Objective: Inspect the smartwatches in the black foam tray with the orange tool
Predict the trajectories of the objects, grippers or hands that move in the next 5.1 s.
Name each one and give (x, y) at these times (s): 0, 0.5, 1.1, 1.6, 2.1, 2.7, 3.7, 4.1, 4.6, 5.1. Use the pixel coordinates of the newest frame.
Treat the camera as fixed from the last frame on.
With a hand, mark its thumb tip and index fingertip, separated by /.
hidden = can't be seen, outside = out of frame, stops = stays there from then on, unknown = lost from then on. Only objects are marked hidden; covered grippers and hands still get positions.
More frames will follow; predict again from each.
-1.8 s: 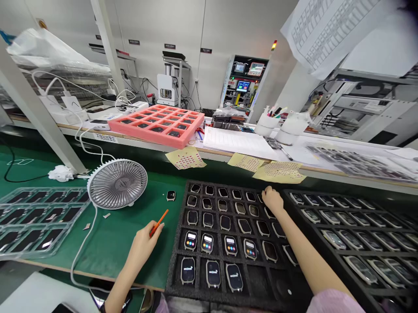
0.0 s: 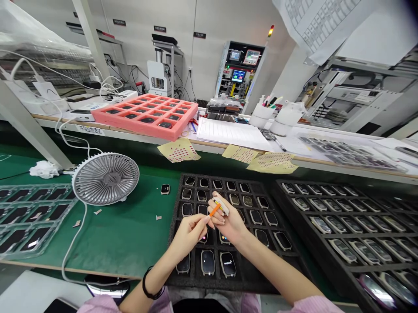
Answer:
orange pry tool: (214, 210) (201, 208) (153, 205) (157, 204) (224, 217) (220, 217) (171, 208) (157, 206) (202, 212) (213, 212)
silver smartwatch body: (221, 206) (216, 213) (256, 187) stops
silver smartwatch body: (263, 202) (263, 202) (263, 202) (263, 200) (235, 213) (228, 211) (260, 196) (262, 199) (265, 203) (265, 203)
silver smartwatch body: (248, 201) (248, 201) (248, 201) (248, 201) (248, 201) (248, 201) (248, 201) (248, 201) (233, 200) (221, 206)
left hand: (210, 216)/(212, 231) (210, 211)/(206, 222) (158, 208)/(150, 219) (159, 208)/(159, 214) (219, 222)/(221, 235) (215, 221)/(219, 234) unknown
right hand: (215, 195)/(221, 206) (212, 202)/(210, 201) (254, 182)/(254, 183) (258, 196)/(261, 196) (232, 201)/(230, 202) (224, 199)/(224, 205) (255, 190)/(256, 192) (253, 197)/(255, 201) (233, 192)/(231, 193) (217, 194)/(218, 199)

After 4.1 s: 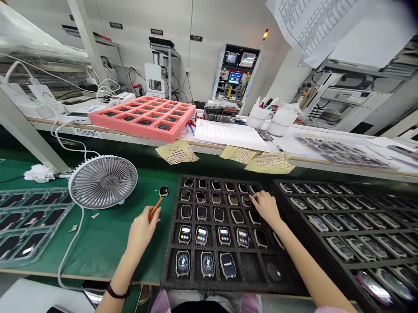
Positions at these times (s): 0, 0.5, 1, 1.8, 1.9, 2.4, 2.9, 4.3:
orange pry tool: (155, 208) (201, 213) (212, 212) (197, 215) (199, 214) (163, 210) (174, 246) (187, 274)
silver smartwatch body: (246, 201) (232, 200) (220, 207) (212, 215) (210, 215) (249, 198) (244, 202) (246, 201)
left hand: (160, 210)/(157, 211) (197, 217)/(201, 226) (208, 217)/(212, 228) (208, 217)/(204, 227) (209, 217)/(203, 226) (166, 212)/(160, 220) (170, 252)/(176, 248) (178, 280)/(189, 273)
right hand: (251, 197)/(254, 201) (232, 193)/(230, 193) (216, 195)/(217, 200) (211, 205)/(210, 207) (207, 209)/(205, 209) (247, 195)/(247, 194) (238, 205)/(236, 205) (220, 288)/(212, 275)

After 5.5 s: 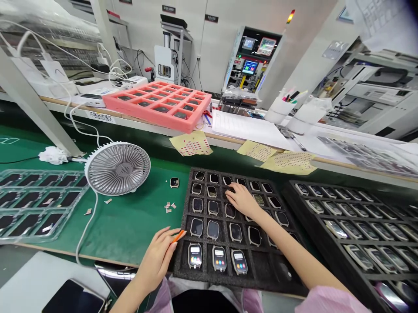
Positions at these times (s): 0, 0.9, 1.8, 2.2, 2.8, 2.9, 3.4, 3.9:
orange pry tool: (178, 236) (174, 220) (201, 212) (204, 212) (175, 198) (178, 198) (178, 198) (163, 203)
silver smartwatch body: (197, 205) (194, 203) (210, 208) (211, 208) (210, 195) (202, 200) (196, 204) (198, 205)
left hand: (174, 245)/(185, 233) (174, 228)/(180, 232) (199, 217)/(202, 230) (203, 217)/(201, 232) (188, 203)/(180, 213) (187, 203)/(179, 212) (180, 202)/(177, 211) (169, 204)/(165, 203)
right hand: (228, 195)/(225, 194) (192, 207)/(190, 200) (205, 196)/(206, 202) (205, 196)/(206, 205) (204, 193)/(204, 191) (199, 195)/(200, 192) (193, 201)/(195, 197) (216, 202)/(214, 200)

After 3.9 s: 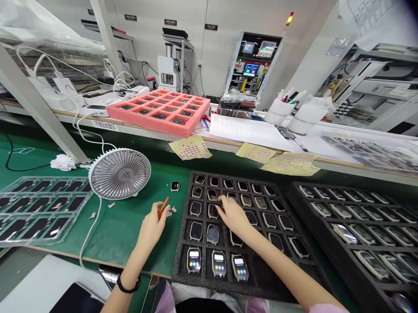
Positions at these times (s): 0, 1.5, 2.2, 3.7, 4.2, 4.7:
orange pry tool: (163, 207) (214, 215) (198, 213) (222, 216) (220, 218) (218, 218)
left hand: (169, 207)/(166, 206) (213, 219)/(215, 233) (208, 215)/(205, 226) (222, 219)/(220, 231) (219, 220)/(219, 235) (217, 220)/(216, 234)
right hand: (216, 206)/(214, 203) (216, 200)/(218, 209) (210, 207)/(210, 207) (226, 203)/(225, 206) (225, 203)/(225, 207) (221, 205)/(222, 210)

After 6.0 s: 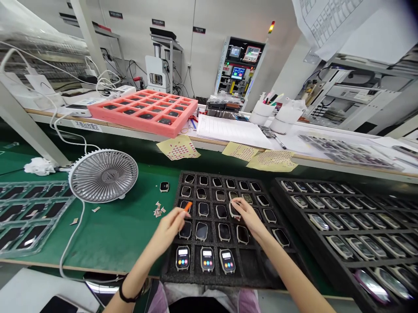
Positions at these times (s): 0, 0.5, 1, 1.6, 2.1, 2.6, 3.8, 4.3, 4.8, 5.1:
orange pry tool: (187, 208) (217, 217) (216, 216) (159, 208) (172, 209) (225, 223) (176, 211) (159, 206) (213, 218) (224, 224)
silver smartwatch body: (234, 209) (225, 213) (223, 213) (237, 209) stops
silver smartwatch body: (257, 212) (257, 212) (257, 212) (257, 212) (253, 210) (236, 221) hidden (258, 213) stops
silver smartwatch body: (270, 215) (270, 215) (270, 215) (270, 215) (270, 215) (270, 215) (270, 215) (269, 213) (254, 213) (232, 218)
left hand: (184, 212)/(188, 217) (216, 220)/(217, 234) (213, 218)/(213, 233) (167, 208)/(161, 219) (176, 209)/(175, 209) (223, 227)/(223, 241) (184, 211)/(177, 223) (164, 207)/(161, 206) (209, 224)/(214, 234) (222, 228)/(224, 244)
right hand: (230, 203)/(230, 204) (221, 201)/(221, 206) (219, 202)/(223, 211) (234, 204)/(233, 205) (248, 205)/(251, 206) (229, 207)/(228, 211) unknown

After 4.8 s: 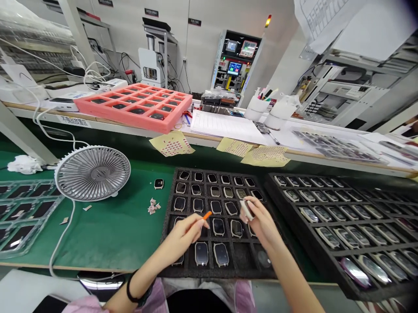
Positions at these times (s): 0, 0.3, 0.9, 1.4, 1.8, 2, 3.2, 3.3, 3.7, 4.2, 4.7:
orange pry tool: (206, 216) (217, 221) (216, 222) (216, 221) (217, 220) (217, 220) (154, 203) (160, 203) (222, 228) (233, 231) (230, 230)
silver smartwatch body: (246, 210) (224, 216) (224, 217) (225, 217) (224, 218) (223, 218) (265, 210) stops
silver smartwatch body: (274, 231) (274, 231) (274, 231) (274, 231) (274, 231) (274, 231) (272, 230) (271, 229) (265, 224) (241, 227) (236, 228)
left hand: (202, 221)/(207, 231) (215, 225)/(217, 240) (214, 224)/(218, 240) (213, 224)/(217, 239) (216, 223)/(219, 241) (217, 223)/(219, 240) (157, 204)/(156, 205) (161, 205)/(161, 206) (217, 231)/(220, 238) (228, 233)/(228, 253) (228, 234)/(224, 253)
right hand: (248, 204)/(245, 202) (221, 205)/(219, 206) (222, 204)/(223, 208) (221, 204)/(222, 209) (220, 205)/(220, 210) (217, 207)/(218, 209) (270, 216)/(271, 220) (270, 219)/(271, 223) (267, 218)/(263, 218) (239, 213)/(238, 219) (233, 215)/(232, 222)

